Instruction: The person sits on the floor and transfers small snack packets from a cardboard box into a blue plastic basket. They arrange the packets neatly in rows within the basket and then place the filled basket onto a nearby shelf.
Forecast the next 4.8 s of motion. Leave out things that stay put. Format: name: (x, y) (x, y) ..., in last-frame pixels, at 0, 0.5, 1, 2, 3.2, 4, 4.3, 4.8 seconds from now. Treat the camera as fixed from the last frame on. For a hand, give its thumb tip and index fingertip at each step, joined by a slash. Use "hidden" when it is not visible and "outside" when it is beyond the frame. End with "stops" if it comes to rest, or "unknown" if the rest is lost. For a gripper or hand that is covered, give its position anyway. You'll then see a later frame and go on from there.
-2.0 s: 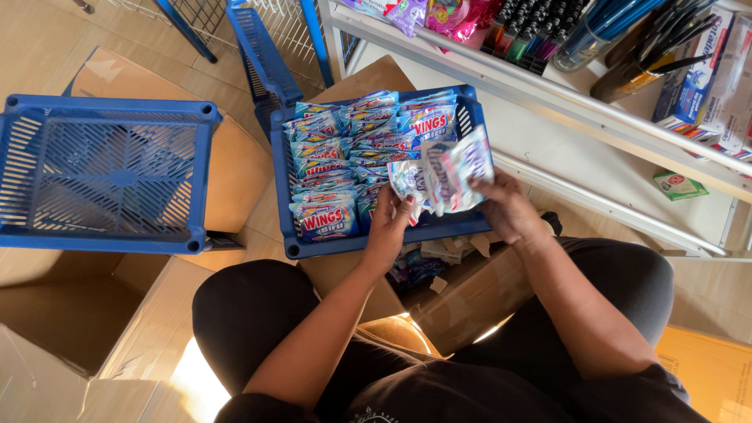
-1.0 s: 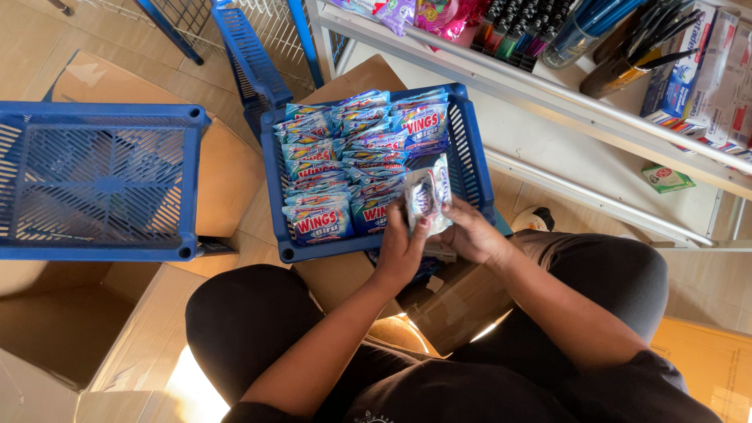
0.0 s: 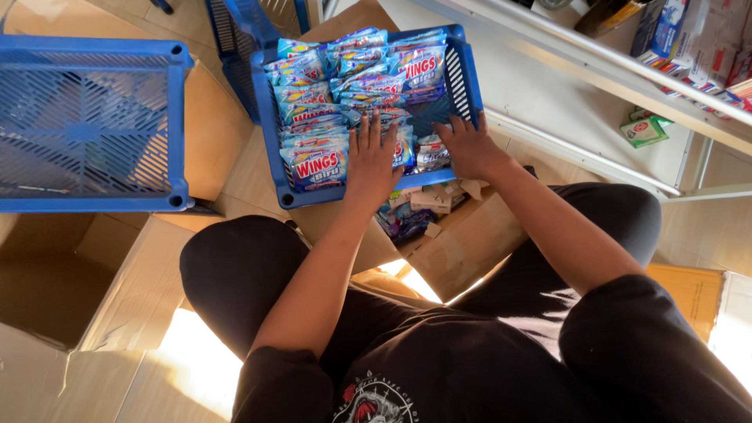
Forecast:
blue plastic basket of packets: (369, 115) (368, 108) (350, 79) (341, 88) stops
bunch of white Ekonomi packets: (432, 153) (409, 96) stops
left hand: (404, 167)/(393, 121) (396, 181)/(396, 116) (377, 147)/(370, 91) (324, 128)/(306, 99) (313, 110)/(295, 97) (322, 113)/(317, 103) (295, 105)/(290, 93) (303, 106)/(293, 95)
right hand: (456, 157)/(437, 119) (456, 182)/(471, 110) (437, 145)/(446, 78) (355, 185)/(356, 178) (405, 224)/(402, 221) (378, 146)/(383, 142) (373, 223)/(377, 206) (352, 178)/(356, 163)

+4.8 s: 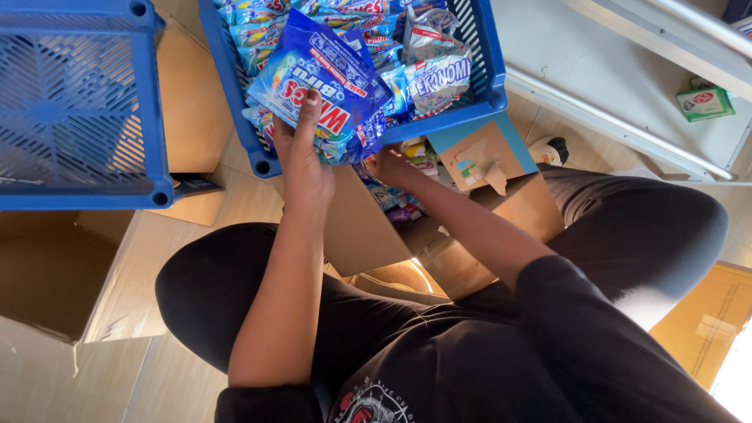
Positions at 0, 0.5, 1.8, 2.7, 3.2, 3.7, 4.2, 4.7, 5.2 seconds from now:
bunch of blue Wings packets: (320, 88) (312, 89) (304, 103) (279, 82) (289, 92) (273, 158) (304, 60) (274, 76) (274, 76)
bunch of blue Wings packets: hidden hidden hidden hidden (495, 205) (548, 122) (524, 119) (464, 34) (423, 85)
left hand: (309, 97)/(297, 80) (303, 96)/(294, 78) (285, 127)/(280, 100) (264, 116)/(262, 85) (269, 110)/(261, 83) (239, 153)/(252, 120) (296, 50)/(267, 32) (359, 81)/(264, 33) (412, 90)/(398, 78)
right hand: (366, 161)/(370, 142) (369, 182)/(379, 171) (408, 128)/(397, 151) (383, 187)/(367, 176) (520, 200)/(487, 173) (584, 120)/(564, 102) (563, 125)/(553, 97) (485, 71)/(498, 19) (448, 113)/(465, 33)

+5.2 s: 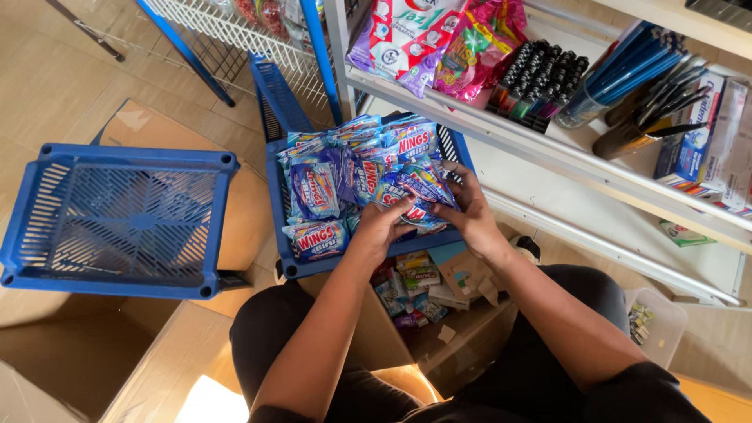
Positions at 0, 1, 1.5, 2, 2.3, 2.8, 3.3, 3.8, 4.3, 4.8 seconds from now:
bunch of blue Wings packets: (417, 194) (444, 191) (432, 207) (444, 207) (446, 210) (449, 210) (445, 217) (452, 192) (437, 183) (436, 204)
left hand: (410, 196)/(403, 189) (419, 197)/(412, 181) (436, 207)/(419, 189) (438, 217)/(430, 206) (440, 221)/(433, 210) (439, 214)/(429, 198) (434, 207)/(429, 212) (427, 196)/(431, 185) (424, 205)/(416, 181) (422, 198)/(413, 180)
right hand: (432, 211)/(442, 165) (479, 175)/(500, 133) (442, 202)/(440, 204) (441, 206)/(440, 191) (440, 217)/(440, 196) (451, 201)/(449, 194) (460, 197)/(448, 199) (488, 174)/(472, 175) (457, 195)/(470, 176) (448, 225)/(445, 188)

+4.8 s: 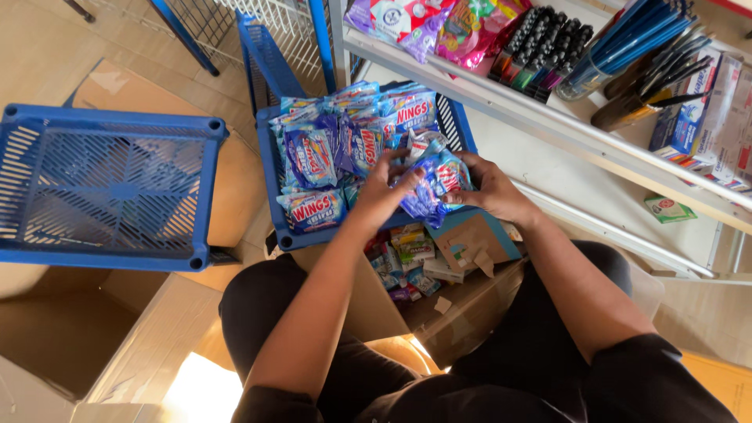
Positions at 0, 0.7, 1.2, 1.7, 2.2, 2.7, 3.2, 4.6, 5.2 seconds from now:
bunch of white Ekonomi packets: hidden (438, 172) (447, 184) (434, 190) (433, 187) stops
bunch of blue Wings packets: (432, 183) (323, 133) (311, 132) (311, 132) (290, 127) (258, 124) (251, 119) (388, 142) (433, 142)
blue Wings packet: (363, 149) (363, 149) (363, 149) (363, 149) (363, 149) (372, 146) (380, 141) hidden hidden
left hand: (419, 176)/(409, 159) (317, 126)/(310, 114) (304, 121)/(295, 113) (304, 121)/(295, 112) (272, 121)/(271, 114) (234, 124)/(236, 114) (228, 122)/(231, 114) (383, 144)/(369, 123) (325, 126)/(320, 113)
right hand: (446, 205)/(441, 167) (434, 158)/(430, 123) (445, 197)/(444, 156) (451, 198)/(435, 167) (424, 199)/(435, 169) (389, 143)/(399, 143) (401, 140)/(403, 131) (401, 148)/(401, 121) (440, 145)/(463, 110)

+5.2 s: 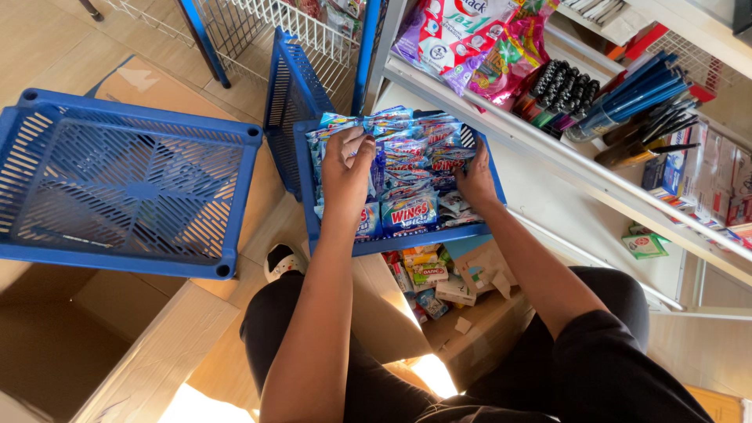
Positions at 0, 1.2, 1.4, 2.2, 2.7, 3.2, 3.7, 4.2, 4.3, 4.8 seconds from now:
strip of blue Wings Biru packets: hidden (353, 163) (357, 168) (443, 181) (456, 181) (461, 213) (455, 215) (453, 215) (462, 212) (462, 229)
left hand: (368, 141)/(359, 128) (317, 133)/(319, 122) (314, 132)/(318, 123) (440, 185)/(426, 163) (414, 175)/(417, 173) (465, 221)/(456, 203) (455, 224)/(446, 206) (459, 221)/(444, 200) (464, 223)/(453, 204) (453, 202)/(451, 208)
right hand: (456, 168)/(481, 136) (350, 193)/(365, 146) (353, 195)/(367, 161) (465, 199)/(457, 170) (498, 207)/(496, 181) (482, 215)/(479, 190) (468, 215)/(471, 190) (463, 221)/(472, 194) (478, 208)/(482, 184) (483, 223)/(478, 201)

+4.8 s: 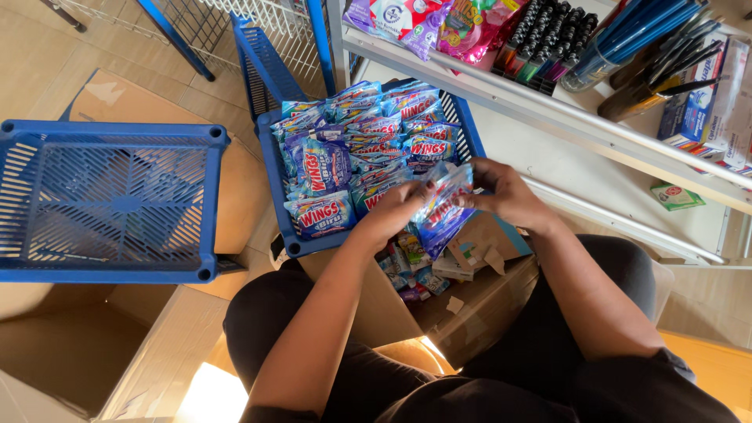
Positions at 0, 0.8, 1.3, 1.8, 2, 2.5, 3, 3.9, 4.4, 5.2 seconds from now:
strip of blue Wings Biru packets: (442, 208) (487, 207) (439, 227) (441, 217) (435, 225) (425, 232) (445, 180) (451, 189) (455, 200) (439, 211)
left hand: (427, 181)/(433, 185) (429, 190)/(417, 197) (429, 187)/(443, 197) (430, 189)/(438, 185) (426, 189)/(433, 185) (414, 193)/(432, 202) (389, 158)/(392, 170) (452, 211)/(444, 205) (454, 224)/(448, 196) (430, 214)/(431, 196)
right hand: (462, 200)/(456, 177) (554, 169)/(512, 161) (460, 224)/(468, 217) (466, 185)/(468, 167) (467, 199)/(465, 185) (468, 224)/(457, 200) (503, 164)/(496, 155) (457, 189)/(449, 152) (471, 190)/(447, 175) (462, 202)/(454, 156)

